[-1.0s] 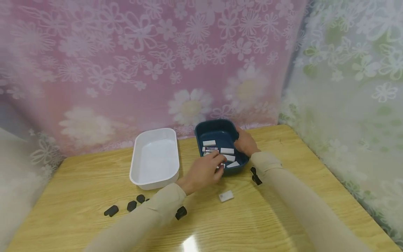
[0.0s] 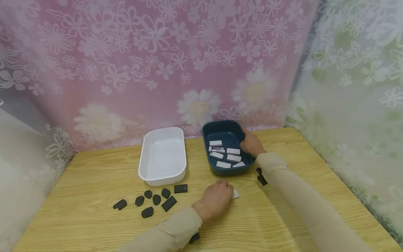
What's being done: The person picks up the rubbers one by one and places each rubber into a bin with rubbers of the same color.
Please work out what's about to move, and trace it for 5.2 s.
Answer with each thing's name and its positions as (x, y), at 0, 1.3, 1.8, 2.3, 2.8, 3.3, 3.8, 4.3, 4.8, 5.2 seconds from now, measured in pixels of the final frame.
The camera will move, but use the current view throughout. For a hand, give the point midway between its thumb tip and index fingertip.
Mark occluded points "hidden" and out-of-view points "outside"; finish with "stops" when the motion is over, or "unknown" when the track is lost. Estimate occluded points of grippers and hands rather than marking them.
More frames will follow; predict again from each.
white rectangular eraser: (235, 194) (232, 143) (235, 146) stops
left hand: (232, 194) (235, 145) (237, 147) (238, 148) (233, 141) (215, 133) (187, 133) (161, 137) (153, 141) (151, 145)
right hand: (247, 135) (248, 136) (247, 135) (247, 134) (246, 129) (244, 128) (226, 128) unknown

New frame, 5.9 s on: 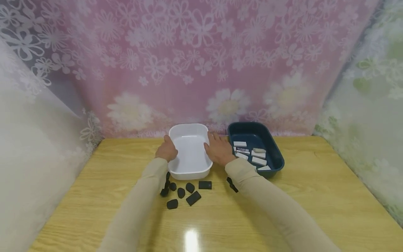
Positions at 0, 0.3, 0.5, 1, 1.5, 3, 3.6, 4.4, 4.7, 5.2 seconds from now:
black rectangular eraser: (205, 185) (205, 185) (205, 185) (205, 185) (205, 185) (186, 147) (185, 145) (188, 147) stops
right hand: (211, 138) (212, 138) (212, 139) (207, 140) (210, 182) (191, 149) (190, 147) (194, 149) (193, 149) (190, 137)

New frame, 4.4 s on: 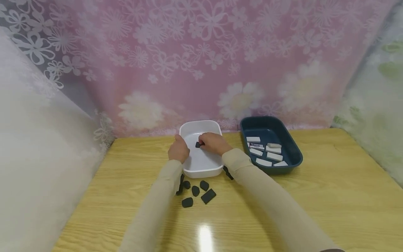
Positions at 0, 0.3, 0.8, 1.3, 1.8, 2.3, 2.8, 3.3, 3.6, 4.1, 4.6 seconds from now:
black rectangular eraser: (208, 196) (208, 196) (208, 196) (208, 196) (208, 197) (206, 190) (201, 145) (200, 146) (200, 147) (200, 151) (201, 151)
right hand: (206, 146) (204, 147) (201, 134) (206, 192) (210, 198) (209, 190) (206, 147) (202, 148) (204, 150) (205, 153) (203, 145)

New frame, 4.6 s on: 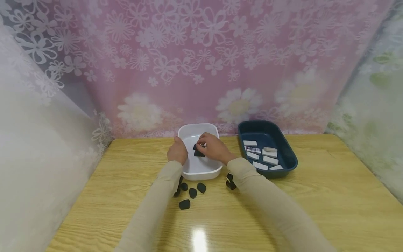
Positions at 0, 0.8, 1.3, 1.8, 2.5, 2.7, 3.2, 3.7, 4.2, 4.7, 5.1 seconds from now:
black rounded eraser: (201, 188) (201, 188) (200, 190) (201, 190) (201, 155) (197, 156) (197, 161) stops
left hand: (185, 146) (185, 145) (185, 145) (185, 145) (185, 146) (186, 146) (186, 146) (185, 146) (185, 146) (185, 143) (175, 148)
right hand: (202, 148) (207, 178) (205, 190) (206, 190) (204, 157) (201, 158) (201, 162) (200, 147) (220, 131) stops

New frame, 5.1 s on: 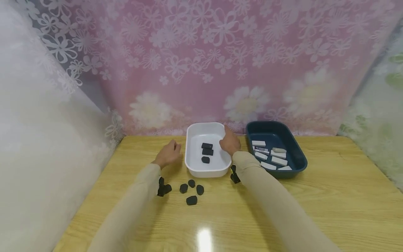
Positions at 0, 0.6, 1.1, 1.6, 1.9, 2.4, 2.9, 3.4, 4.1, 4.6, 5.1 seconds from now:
black bottle-shaped eraser: (166, 190) (165, 188) (166, 190) (180, 159) (203, 155) (214, 160) stops
black hexagonal eraser: (184, 188) (184, 188) (184, 188) (184, 188) (184, 188) (184, 188) (184, 188) (184, 188) (184, 188) (184, 189) (177, 173)
left hand: (184, 146) (171, 186) (171, 192) (186, 162) (209, 159) (218, 163) (220, 165) (212, 152) (188, 184) (190, 189) (183, 174)

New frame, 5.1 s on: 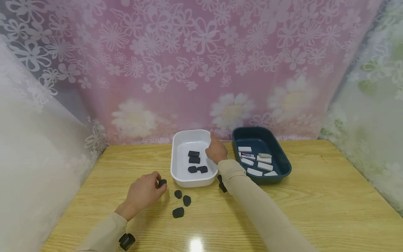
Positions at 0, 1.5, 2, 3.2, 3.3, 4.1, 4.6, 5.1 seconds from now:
black hexagonal eraser: (162, 183) (188, 165) (187, 166) (184, 165) (184, 165) (184, 165) (184, 165) hidden
black oval eraser: (178, 213) (178, 213) (178, 213) (179, 212) (178, 212) (178, 196) (181, 158) (196, 159)
left hand: (168, 184) (190, 166) (191, 163) (186, 211) (186, 212) (186, 198) (188, 161) (202, 162)

